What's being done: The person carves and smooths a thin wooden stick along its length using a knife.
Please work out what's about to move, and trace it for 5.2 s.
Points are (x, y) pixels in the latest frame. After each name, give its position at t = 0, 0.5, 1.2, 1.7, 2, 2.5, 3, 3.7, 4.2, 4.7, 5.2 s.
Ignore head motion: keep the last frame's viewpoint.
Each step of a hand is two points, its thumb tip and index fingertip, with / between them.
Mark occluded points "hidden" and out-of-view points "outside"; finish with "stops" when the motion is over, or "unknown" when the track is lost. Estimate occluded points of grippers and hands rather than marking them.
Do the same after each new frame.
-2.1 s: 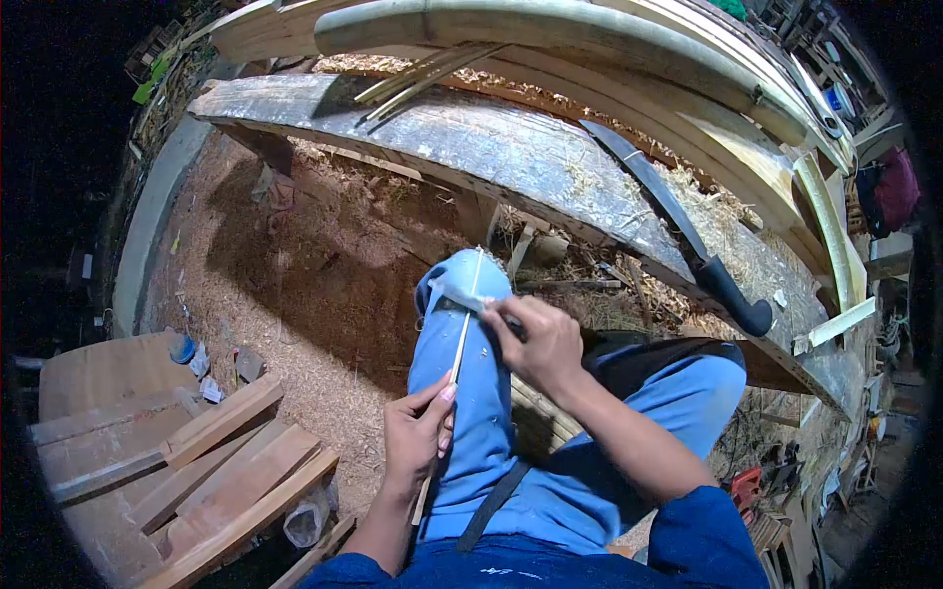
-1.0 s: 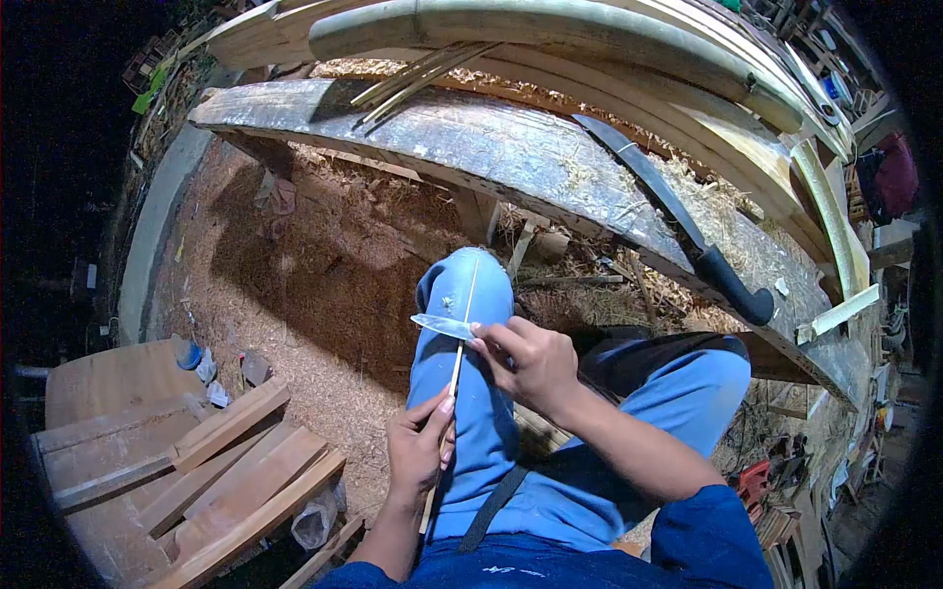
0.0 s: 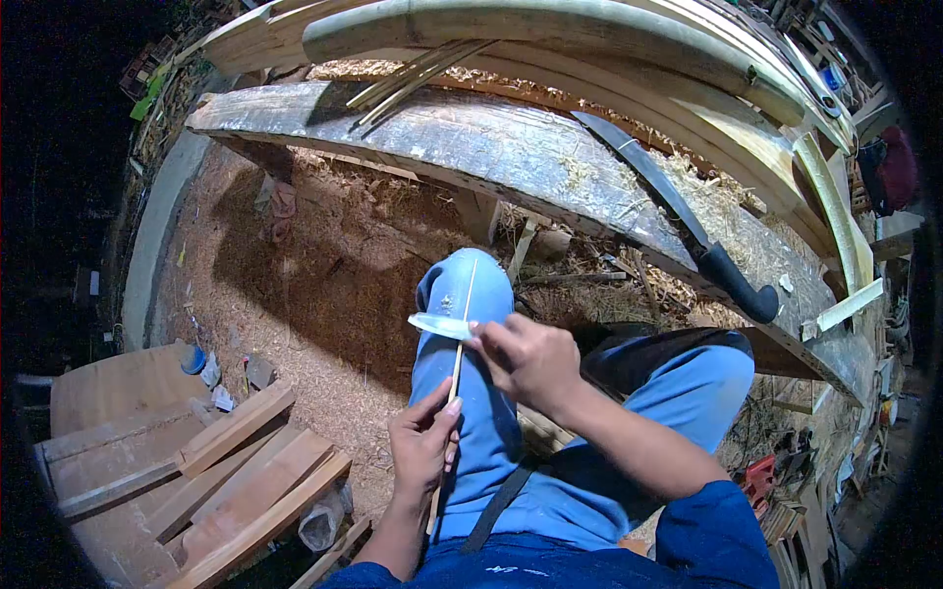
thin wooden stick: (455, 377) (457, 377) (450, 375) (436, 384) (433, 375) (416, 390) (418, 375) (424, 371) (432, 364) (435, 362) (432, 356)
small knife with dark handle: (467, 331) (473, 324) (507, 270) (513, 263) (490, 260) (469, 225) (458, 261) (431, 325) (437, 310) (441, 320) (442, 327)
left hand: (457, 406)/(451, 381) (461, 405)/(452, 382) (444, 398)/(449, 379) (429, 393)/(431, 367) (436, 395)/(429, 366) (409, 394)/(417, 368) (416, 378)/(414, 340) (423, 399)/(421, 370) (435, 386)/(430, 359) (436, 379)/(436, 356) (432, 374)/(431, 351)
right hand: (476, 344)/(485, 336) (482, 336)/(491, 326) (511, 284)/(519, 260) (524, 271)/(525, 245) (515, 286)/(494, 254) (498, 242)/(466, 214) (478, 280)/(431, 243) (453, 341)/(431, 324) (462, 329)/(442, 312) (453, 327)/(462, 321) (453, 338)/(463, 328)

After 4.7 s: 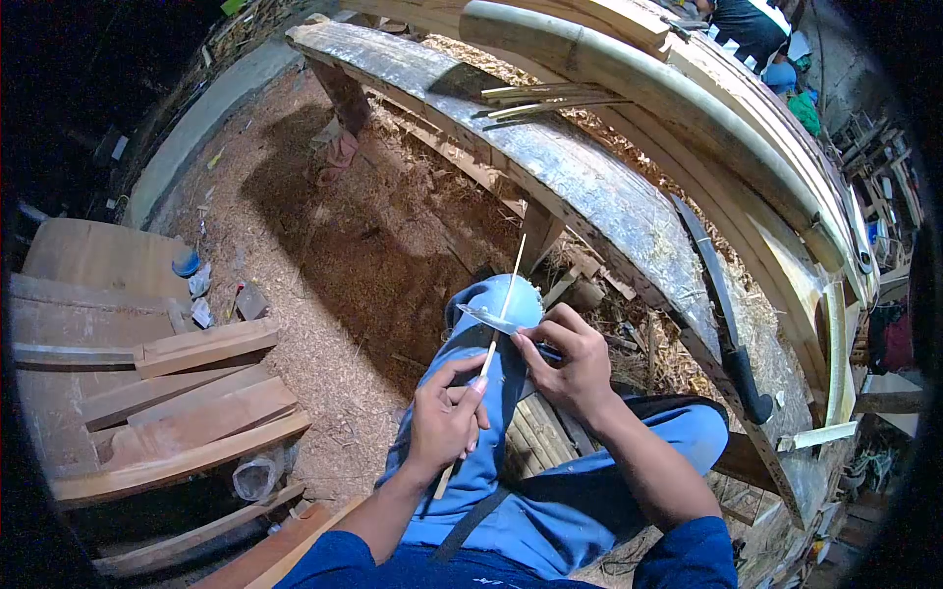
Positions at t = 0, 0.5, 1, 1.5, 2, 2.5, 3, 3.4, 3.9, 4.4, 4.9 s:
thin wooden stick: (486, 365) (485, 359) (481, 354) (483, 358) (479, 373) (481, 361) (480, 382) (483, 365) (483, 371) (483, 389) (487, 371)
small knife with dark handle: (511, 328) (508, 335) (515, 343) (521, 337) (528, 327) (521, 335) (544, 309) (525, 337) (529, 335) (544, 323) (535, 337)
left hand: (484, 381)/(487, 360) (482, 375)/(483, 353) (479, 370)/(480, 347) (477, 374)/(485, 350) (476, 387)/(483, 365) (483, 375)/(485, 351) (478, 409)/(481, 382) (485, 383)/(487, 359) (480, 394)/(483, 369) (480, 414)/(482, 388) (490, 386)/(492, 363)
right hand: (522, 339)/(530, 337) (516, 349)/(527, 343) (538, 378)/(508, 338) (545, 372)/(508, 331) (554, 366)/(518, 320) (546, 377)/(509, 336) (565, 347)/(539, 308) (553, 378)/(517, 336) (557, 374)/(522, 332) (559, 360)/(535, 322) (557, 372)/(526, 332)

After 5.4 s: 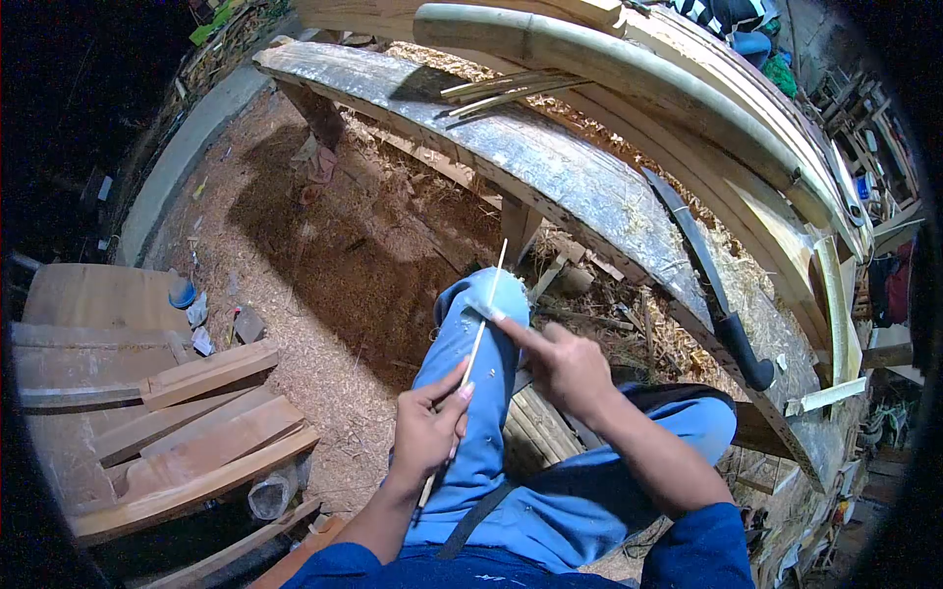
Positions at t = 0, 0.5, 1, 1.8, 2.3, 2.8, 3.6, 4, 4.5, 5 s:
thin wooden stick: (467, 371) (471, 396) (467, 371) stops
small knife with dark handle: (510, 325) (531, 299) (507, 348) (512, 339) (510, 313) (524, 276) (499, 324) (505, 304) stops
left hand: (471, 390)/(472, 367) (470, 417)/(473, 393) (471, 387)/(470, 363) (469, 385)/(470, 364) (469, 386)/(469, 362) (466, 395)/(468, 374) (460, 380)/(465, 361) stops
right hand: (542, 358)/(500, 321) (555, 340)/(522, 293) (538, 380)/(497, 348) (540, 372)/(505, 338) (537, 349)/(500, 309) (545, 319)/(522, 274) (532, 359)/(492, 324) (537, 344)/(497, 300) stops

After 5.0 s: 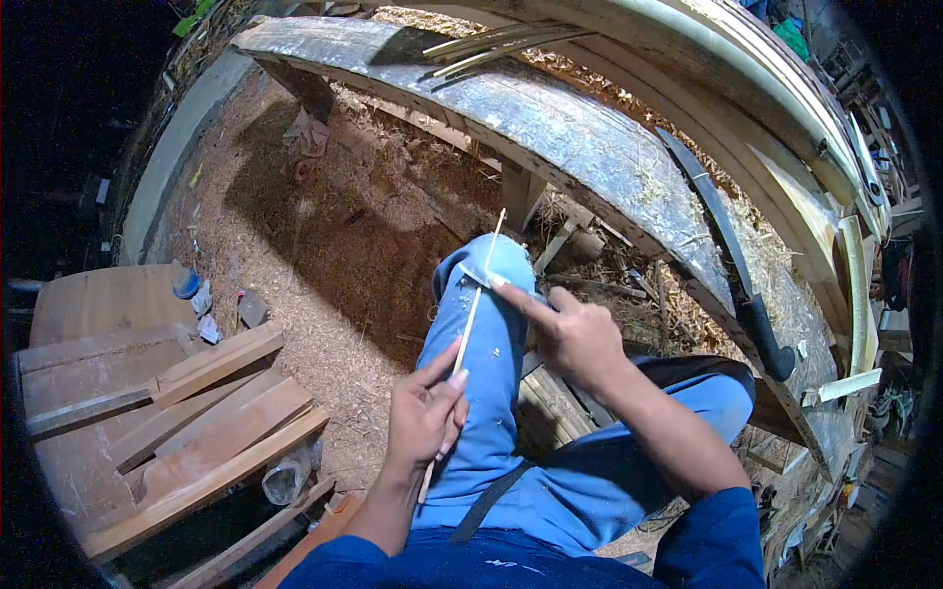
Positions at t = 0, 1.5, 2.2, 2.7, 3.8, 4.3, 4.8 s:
thin wooden stick: (460, 356) (467, 339) (458, 365) (473, 356) (472, 333) (462, 367) (467, 356)
small knife with dark handle: (508, 290) (506, 310) (502, 310) (506, 306) (516, 288) (524, 274) (529, 278)
left hand: (461, 376)/(464, 344) (465, 351)/(473, 326) (459, 396)/(461, 369) (478, 364)/(481, 336) (475, 336)/(480, 311) (456, 394)/(463, 366) (466, 376)/(470, 349)
right hand: (544, 329)/(498, 287) (536, 349)/(496, 311) (530, 344)/(490, 311) (541, 345)/(496, 306) (543, 330)/(509, 284) (553, 317)/(515, 271) (553, 325)/(522, 275)

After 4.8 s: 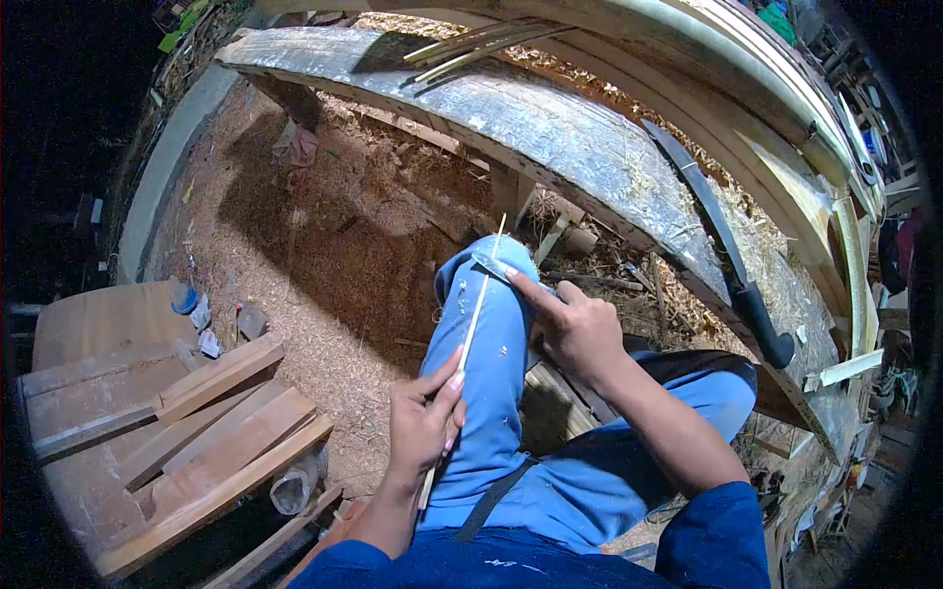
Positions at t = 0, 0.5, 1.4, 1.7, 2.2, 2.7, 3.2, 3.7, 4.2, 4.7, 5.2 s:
thin wooden stick: (463, 359) (463, 342) (463, 353) (469, 356) (468, 360) (470, 383) (468, 383) (507, 375) (651, 228) (644, 174) (667, 173)
small knife with dark handle: (520, 278) (508, 299) (506, 301) (517, 289) (515, 301) (545, 266) (565, 251) (610, 237) (802, 222) (784, 211) (797, 222)
left hand: (462, 379)/(465, 352) (468, 345)/(469, 320) (468, 365)/(468, 337) (471, 370)/(474, 343) (466, 372)/(472, 344) (462, 405)/(471, 377) (456, 406)/(467, 379) (485, 419)/(490, 385) (614, 239)/(608, 231) (641, 178)/(598, 184) (657, 175)/(623, 173)
right hand: (548, 324)/(512, 275) (543, 338)/(500, 298) (542, 334)/(503, 298) (544, 327)/(509, 286) (550, 338)/(509, 296) (575, 305)/(541, 261) (570, 266)/(566, 244) (576, 233)/(578, 251) (788, 197)/(775, 204) (765, 185)/(755, 190) (787, 197)/(773, 198)

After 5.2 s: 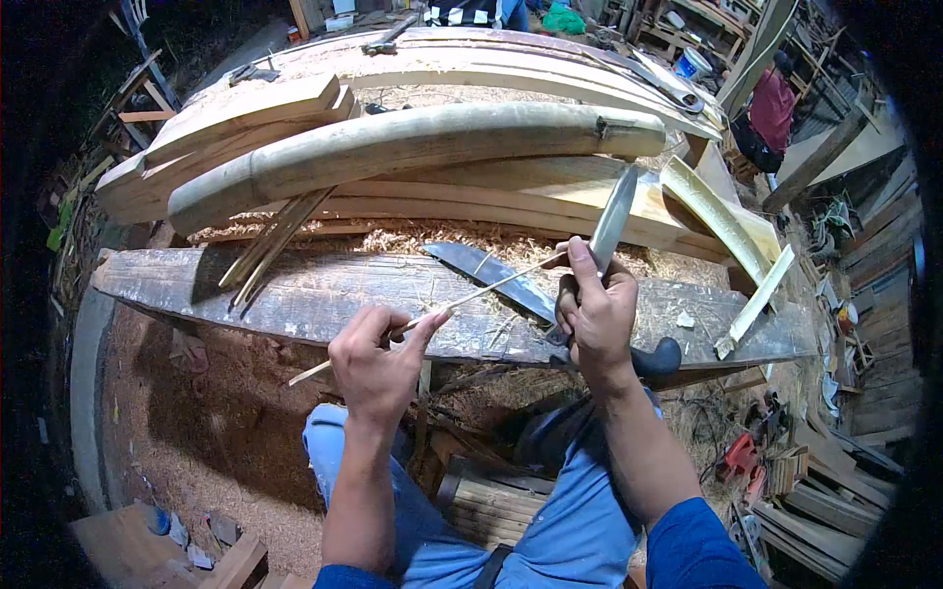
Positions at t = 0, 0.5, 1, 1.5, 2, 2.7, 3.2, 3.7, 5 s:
thin wooden stick: (438, 312) (462, 326) (512, 348) (514, 345) (516, 344) (515, 338) (519, 345) (546, 389) (670, 464)
small knife with dark handle: (597, 261) (620, 260) (634, 270) (627, 268) (634, 273) (628, 265) (634, 276) (725, 256) (700, 465)
left hand: (434, 315)/(403, 332) (447, 331)/(435, 331) (506, 358)/(503, 357) (505, 347)/(505, 347) (510, 348)/(507, 368) (508, 350)/(512, 352) (512, 353)/(518, 353) (545, 394)/(551, 398) (679, 462)/(677, 452)
right hand: (573, 246)/(561, 255) (597, 243)/(585, 248) (620, 249)/(608, 252) (613, 247)/(609, 253) (619, 252)/(615, 257) (609, 250)/(605, 257) (614, 254)/(609, 265) (721, 238)/(691, 234) (697, 473)/(702, 470)

